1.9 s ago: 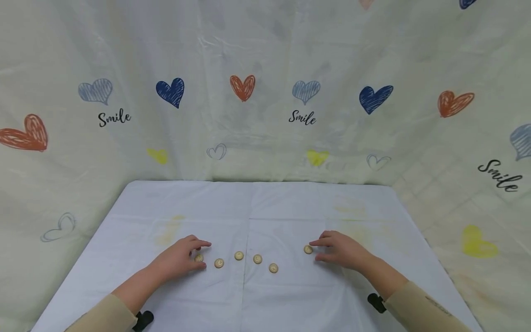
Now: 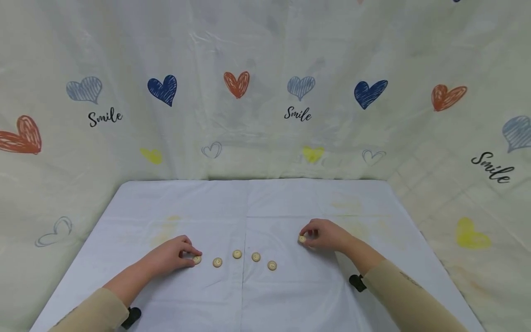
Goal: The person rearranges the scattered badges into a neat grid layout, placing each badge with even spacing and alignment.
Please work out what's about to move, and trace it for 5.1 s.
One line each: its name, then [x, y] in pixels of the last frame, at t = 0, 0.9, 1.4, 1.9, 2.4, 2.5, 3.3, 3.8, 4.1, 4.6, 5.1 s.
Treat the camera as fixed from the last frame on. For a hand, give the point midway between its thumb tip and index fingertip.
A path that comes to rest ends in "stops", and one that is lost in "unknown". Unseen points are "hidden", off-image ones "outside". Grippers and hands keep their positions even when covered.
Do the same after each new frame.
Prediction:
round wooden badge: [302, 239] [265, 221] stops
round wooden badge: [272, 266] [272, 266] [272, 266] [272, 266] [272, 266] [272, 266] [272, 266] [273, 262] [277, 248] [280, 226] [278, 223]
right hand: [309, 242] [272, 224] [271, 223] [298, 228] [310, 235] [306, 239] [279, 269] [281, 265] [284, 251] [286, 228] [285, 224]

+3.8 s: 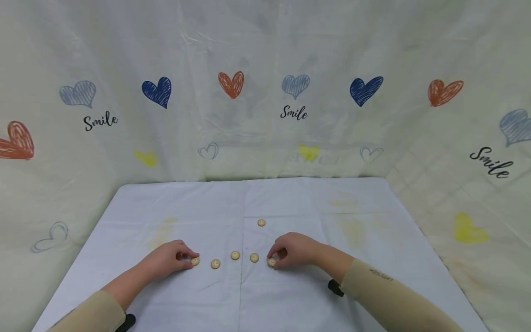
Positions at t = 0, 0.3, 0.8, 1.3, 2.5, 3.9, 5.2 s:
round wooden badge: [271, 262] [275, 248] [278, 225] stops
round wooden badge: [254, 257] [254, 257] [254, 257] [254, 257] [254, 257] [261, 248] [299, 222]
right hand: [279, 265] [282, 251] [284, 228] [283, 224] [278, 251] [269, 250] [306, 224]

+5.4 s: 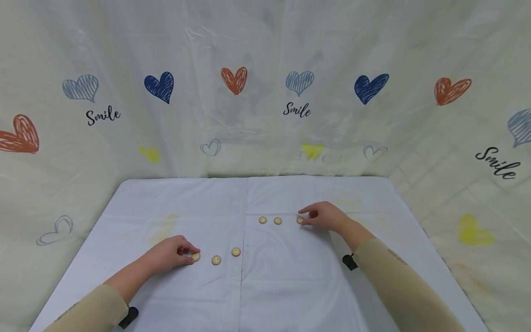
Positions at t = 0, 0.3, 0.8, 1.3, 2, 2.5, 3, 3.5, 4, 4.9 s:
round wooden badge: [236, 252] [236, 252] [236, 252] [236, 252] [235, 252] [236, 253] [247, 239] [296, 233] [303, 231] [303, 233]
right hand: [308, 220] [310, 224] [299, 233] [257, 245] [243, 254] [244, 255] [255, 242] [302, 236] [311, 234] [306, 234]

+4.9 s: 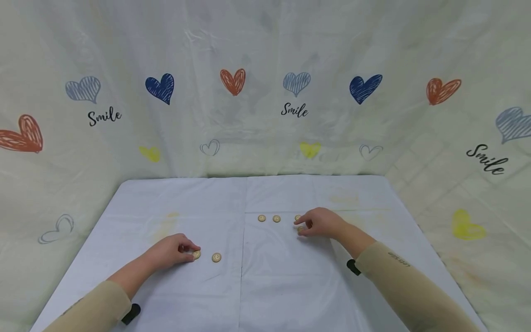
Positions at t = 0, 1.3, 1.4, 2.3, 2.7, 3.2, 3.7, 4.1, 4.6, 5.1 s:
round wooden badge: [217, 257] [217, 257] [216, 258] [221, 249] [242, 238] [286, 224] [279, 230] stops
right hand: [304, 232] [223, 260] [223, 261] [228, 253] [249, 241] [291, 228] [287, 232] [284, 233] [306, 226] [308, 229]

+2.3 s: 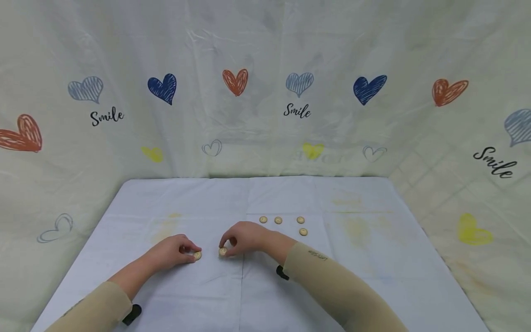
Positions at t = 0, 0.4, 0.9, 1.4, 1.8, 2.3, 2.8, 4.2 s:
round wooden badge: [222, 251] [243, 239] [288, 226] [281, 232] stops
round wooden badge: [197, 255] [198, 255] [197, 256] [197, 256] [198, 255] [198, 255] [197, 256] [220, 237]
left hand: [205, 257] [205, 257] [205, 257] [205, 258] [205, 258] [205, 258] [205, 258] [228, 241]
right hand: [229, 255] [251, 243] [293, 230] [288, 234] [286, 235] [308, 228] [310, 232] [311, 235]

